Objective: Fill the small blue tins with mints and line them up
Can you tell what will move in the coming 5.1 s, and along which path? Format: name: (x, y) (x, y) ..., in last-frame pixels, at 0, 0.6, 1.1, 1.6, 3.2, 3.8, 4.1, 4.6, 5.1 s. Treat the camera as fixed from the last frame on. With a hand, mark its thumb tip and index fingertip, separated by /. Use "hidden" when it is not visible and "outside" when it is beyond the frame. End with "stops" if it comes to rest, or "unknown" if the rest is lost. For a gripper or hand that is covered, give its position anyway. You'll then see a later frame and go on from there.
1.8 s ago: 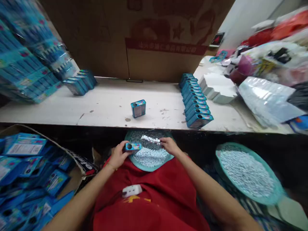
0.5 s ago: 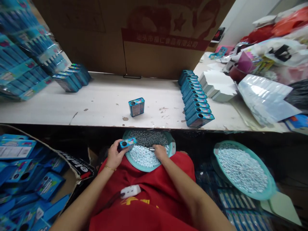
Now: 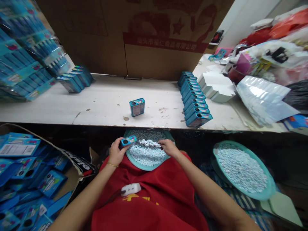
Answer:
metal scoop: (151, 144) (142, 143) (156, 149) (148, 146) (148, 148) (143, 144) (147, 145) (159, 147) (159, 148)
small blue tin: (128, 141) (134, 145) (131, 143) (126, 142) (124, 144) (134, 146) (132, 146) (130, 128) (140, 110)
left hand: (128, 146)/(125, 139) (136, 148)/(136, 141) (130, 146)/(127, 140) (126, 146)/(123, 139) (123, 148)/(119, 141) (135, 149)/(135, 141) (131, 149)/(131, 142) (128, 133)/(127, 124) (140, 114)/(132, 101)
right hand: (161, 145)/(156, 146) (150, 141)/(149, 141) (165, 147)/(161, 148) (157, 146)/(153, 146) (155, 148)/(151, 147) (155, 143)/(152, 144) (161, 144)/(156, 143) (171, 150)/(165, 149) (170, 150)/(162, 149)

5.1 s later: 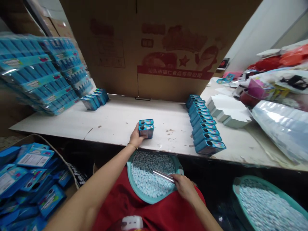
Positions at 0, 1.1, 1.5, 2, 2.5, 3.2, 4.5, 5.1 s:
metal scoop: (164, 176) (158, 183) (161, 182) (167, 171) (153, 172) (152, 168) (152, 169) (148, 168)
small blue tin: hidden (49, 223) (37, 213) (104, 228) (124, 178) (138, 170) (129, 164) (137, 169)
left hand: (146, 136)/(140, 122) outside/(59, 210) (19, 224)/(31, 204) outside/(111, 211) (122, 183)/(122, 171) (141, 174)/(140, 166) (128, 170)/(125, 161) (138, 173)/(138, 164)
right hand: (177, 180)/(168, 178) (165, 189)/(163, 184) (168, 187)/(165, 184) (175, 175)/(171, 174) (156, 171)/(152, 170) (164, 169)/(160, 171) (159, 171)/(155, 170) (159, 169)/(156, 169)

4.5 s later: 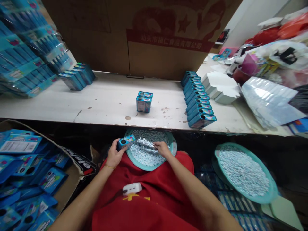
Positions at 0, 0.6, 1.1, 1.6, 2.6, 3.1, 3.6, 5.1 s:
metal scoop: (148, 144) (145, 143) (155, 147) (147, 143) (157, 149) (149, 145) (143, 144) (149, 150)
small blue tin: (127, 142) (135, 145) (130, 143) (127, 141) (131, 144) (128, 142) (133, 146) (126, 144)
left hand: (126, 147)/(122, 140) (136, 149)/(136, 141) (129, 147)/(126, 140) (127, 146)/(123, 140) (129, 149)/(127, 142) (128, 147)/(124, 140) (134, 150)/(134, 142) (126, 149)/(121, 143)
right hand: (155, 146)/(152, 145) (156, 142)/(153, 143) (165, 148)/(160, 148) (156, 146)/(152, 146) (165, 149)/(161, 149) (159, 147)/(154, 146) (154, 144)/(151, 144) (152, 150)/(148, 150)

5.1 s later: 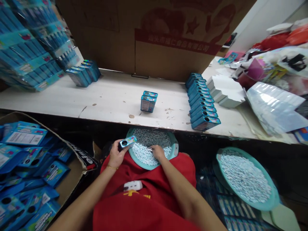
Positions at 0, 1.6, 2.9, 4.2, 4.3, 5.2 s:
metal scoop: (150, 150) (161, 147) (157, 145) (148, 142) (152, 142) (152, 140)
small blue tin: (128, 142) (147, 110) stops
small blue tin: hidden hidden (52, 176) (139, 144) (138, 144) (135, 141)
left hand: (128, 147)/(124, 140) (144, 112)/(144, 105) (40, 179)/(38, 168) (142, 147)/(140, 140) (141, 147)/(139, 140) (136, 144)/(134, 137)
right hand: (153, 150)/(149, 149) (171, 151)/(165, 149) (163, 149)/(159, 147) (159, 142)/(156, 142) (163, 142)/(159, 142) (163, 144)/(157, 141)

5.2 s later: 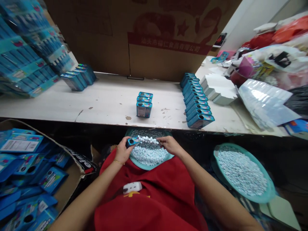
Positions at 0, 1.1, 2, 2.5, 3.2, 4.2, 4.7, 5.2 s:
metal scoop: (150, 140) (149, 152) (144, 143) (144, 144) (143, 144) (148, 142) (148, 141) (152, 151)
small blue tin: (132, 142) (127, 142) (134, 144) (128, 143) (133, 145) (130, 146) (132, 146) (125, 145)
left hand: (134, 145)/(131, 138) (129, 145)/(124, 139) (135, 148)/(134, 141) (129, 147)/(125, 140) (134, 149)/(133, 141) (131, 149)/(127, 143) (133, 150)/(130, 142) (125, 149)/(123, 142)
right hand: (160, 143)/(155, 141) (153, 151)/(147, 150) (157, 144)/(153, 144) unknown

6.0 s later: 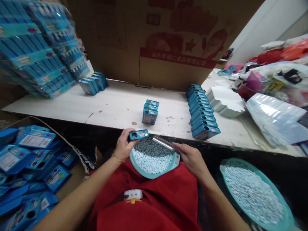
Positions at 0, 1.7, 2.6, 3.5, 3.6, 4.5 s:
metal scoop: (164, 144) (154, 168) (162, 155) (153, 147) (152, 149) (156, 155)
small blue tin: (139, 135) (149, 122) stops
small blue tin: hidden (57, 177) (59, 161) (137, 149) (140, 150) (137, 147)
left hand: (138, 139)/(136, 130) (64, 173)/(56, 172) (44, 163)/(47, 154) (140, 152)/(140, 145) (142, 154)/(143, 146) (136, 151)/(136, 144)
right hand: (180, 149)/(172, 144) (162, 173)/(159, 170) (171, 158)/(166, 156) (165, 149)/(158, 149) (164, 150)/(158, 151) (163, 156)/(159, 156)

